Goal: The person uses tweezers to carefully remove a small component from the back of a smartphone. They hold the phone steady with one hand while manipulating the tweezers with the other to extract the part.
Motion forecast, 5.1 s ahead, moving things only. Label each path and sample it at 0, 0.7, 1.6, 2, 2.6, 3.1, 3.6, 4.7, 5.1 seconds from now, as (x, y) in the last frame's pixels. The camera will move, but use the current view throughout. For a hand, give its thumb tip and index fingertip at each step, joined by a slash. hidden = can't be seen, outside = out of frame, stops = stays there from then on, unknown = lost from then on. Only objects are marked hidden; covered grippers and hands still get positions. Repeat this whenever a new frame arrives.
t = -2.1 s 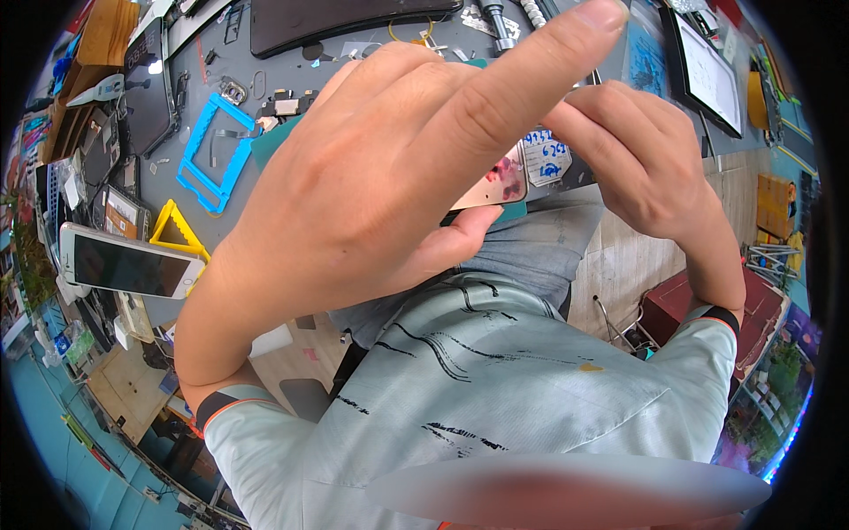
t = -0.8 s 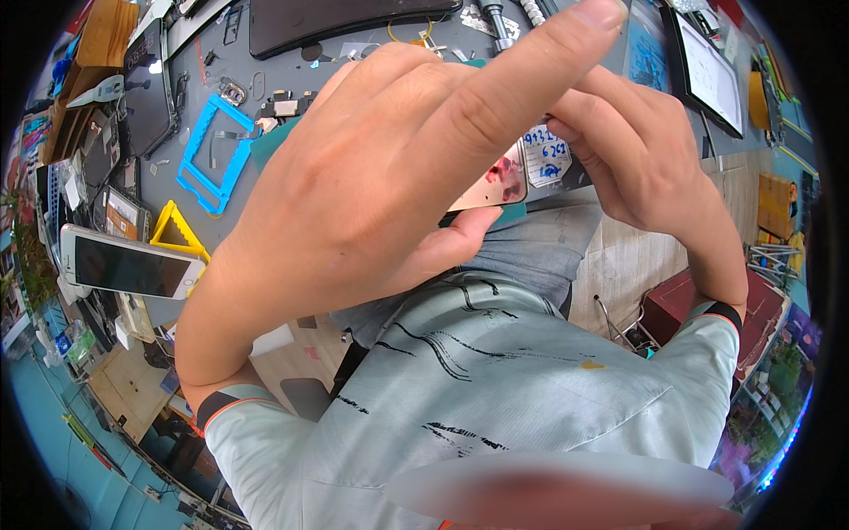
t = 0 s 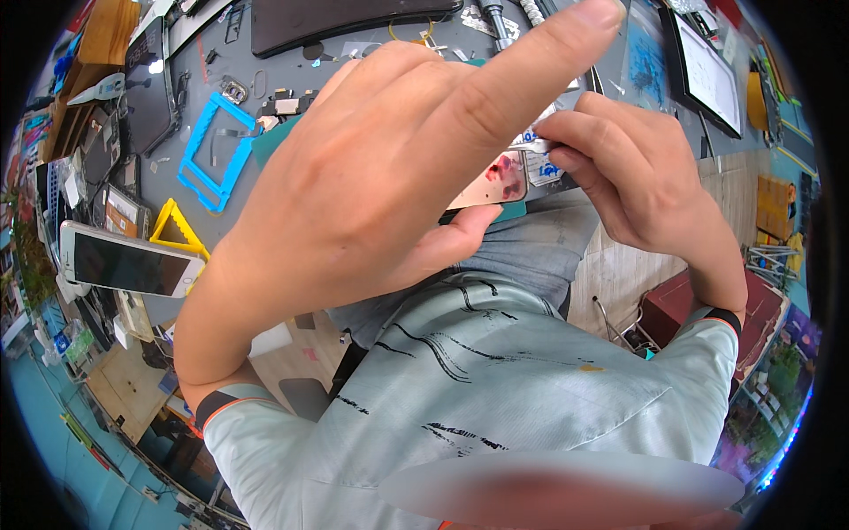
metal tweezers: (537, 144) hidden hidden (561, 123) (547, 132) (535, 140) hidden hidden (564, 114)
left hand: (460, 167)/(602, 48) (460, 175)/(578, 51) (465, 179)/(578, 54) (456, 180)/(595, 38) (466, 169)/(607, 48) (461, 174)/(605, 44) (460, 177)/(607, 41) (467, 193)/(621, 14) (461, 177)/(572, 50)
right hand: (556, 155)/(543, 125) (555, 129)/(544, 100) (548, 120)/(538, 92) (544, 136)/(535, 98) (550, 114)/(536, 96) (537, 161)/(553, 131) (545, 126)/(543, 99) (548, 117)/(532, 90) (547, 126)/(531, 97)

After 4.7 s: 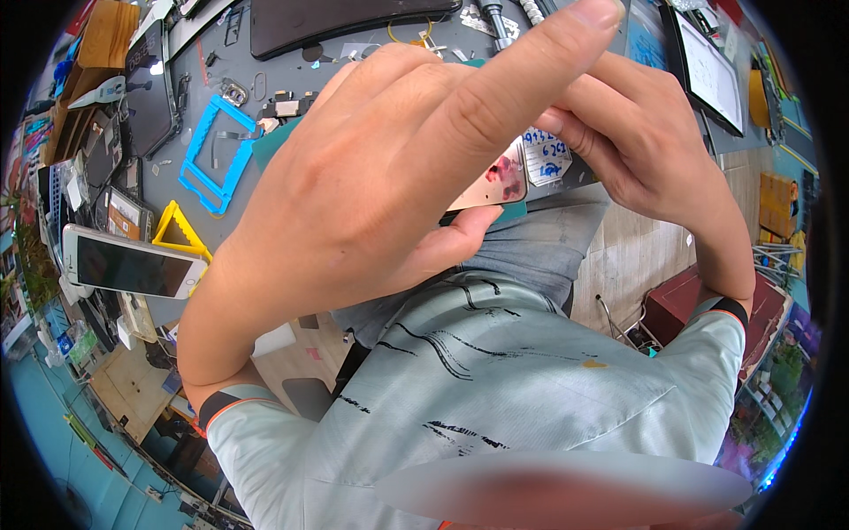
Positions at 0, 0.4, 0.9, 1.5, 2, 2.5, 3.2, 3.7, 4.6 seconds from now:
metal tweezers: hidden (565, 115) (546, 134) (539, 126) (534, 120) (537, 118) (541, 110) (568, 100) (551, 146)
left hand: (468, 195)/(622, 16) (462, 178)/(572, 53) (454, 175)/(579, 47) (462, 171)/(592, 69) (466, 165)/(623, 41) (463, 178)/(589, 46) (458, 183)/(597, 53) (463, 191)/(624, 62) (467, 168)/(587, 46)
right hand: (549, 118)/(532, 91) (548, 128)/(532, 98) (567, 141)/(554, 111) (557, 145)/(545, 117) (563, 128)/(544, 101) (565, 129)/(541, 100) (560, 117)/(542, 92) (536, 115)/(522, 85) (564, 158)/(560, 123)

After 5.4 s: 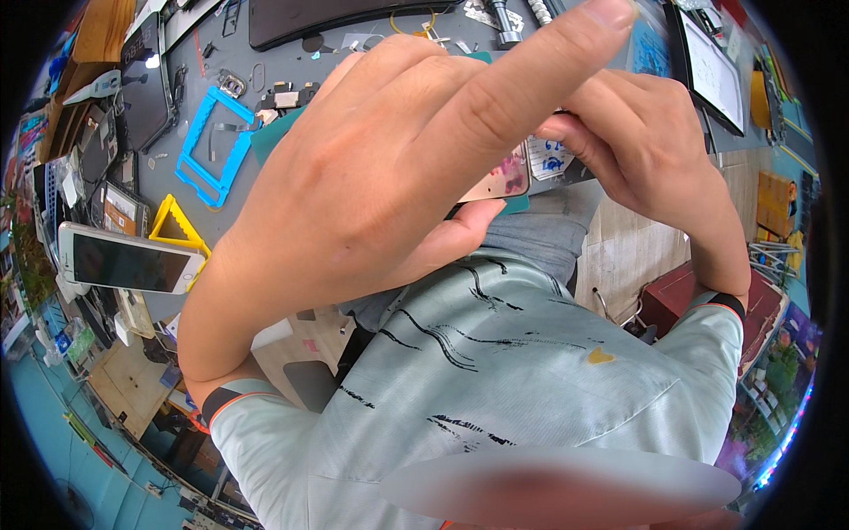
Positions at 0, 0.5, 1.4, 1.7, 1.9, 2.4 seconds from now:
left hand: (477, 154)/(619, 41) (473, 154)/(611, 47) (480, 142)/(604, 45) (478, 141)/(595, 46) (474, 142)/(588, 47) (474, 136)/(568, 43)
right hand: (551, 129)/(540, 99) (552, 98)/(544, 76) (548, 109)/(535, 86) (546, 118)/(536, 91) (560, 124)/(553, 98) (545, 127)/(535, 96)

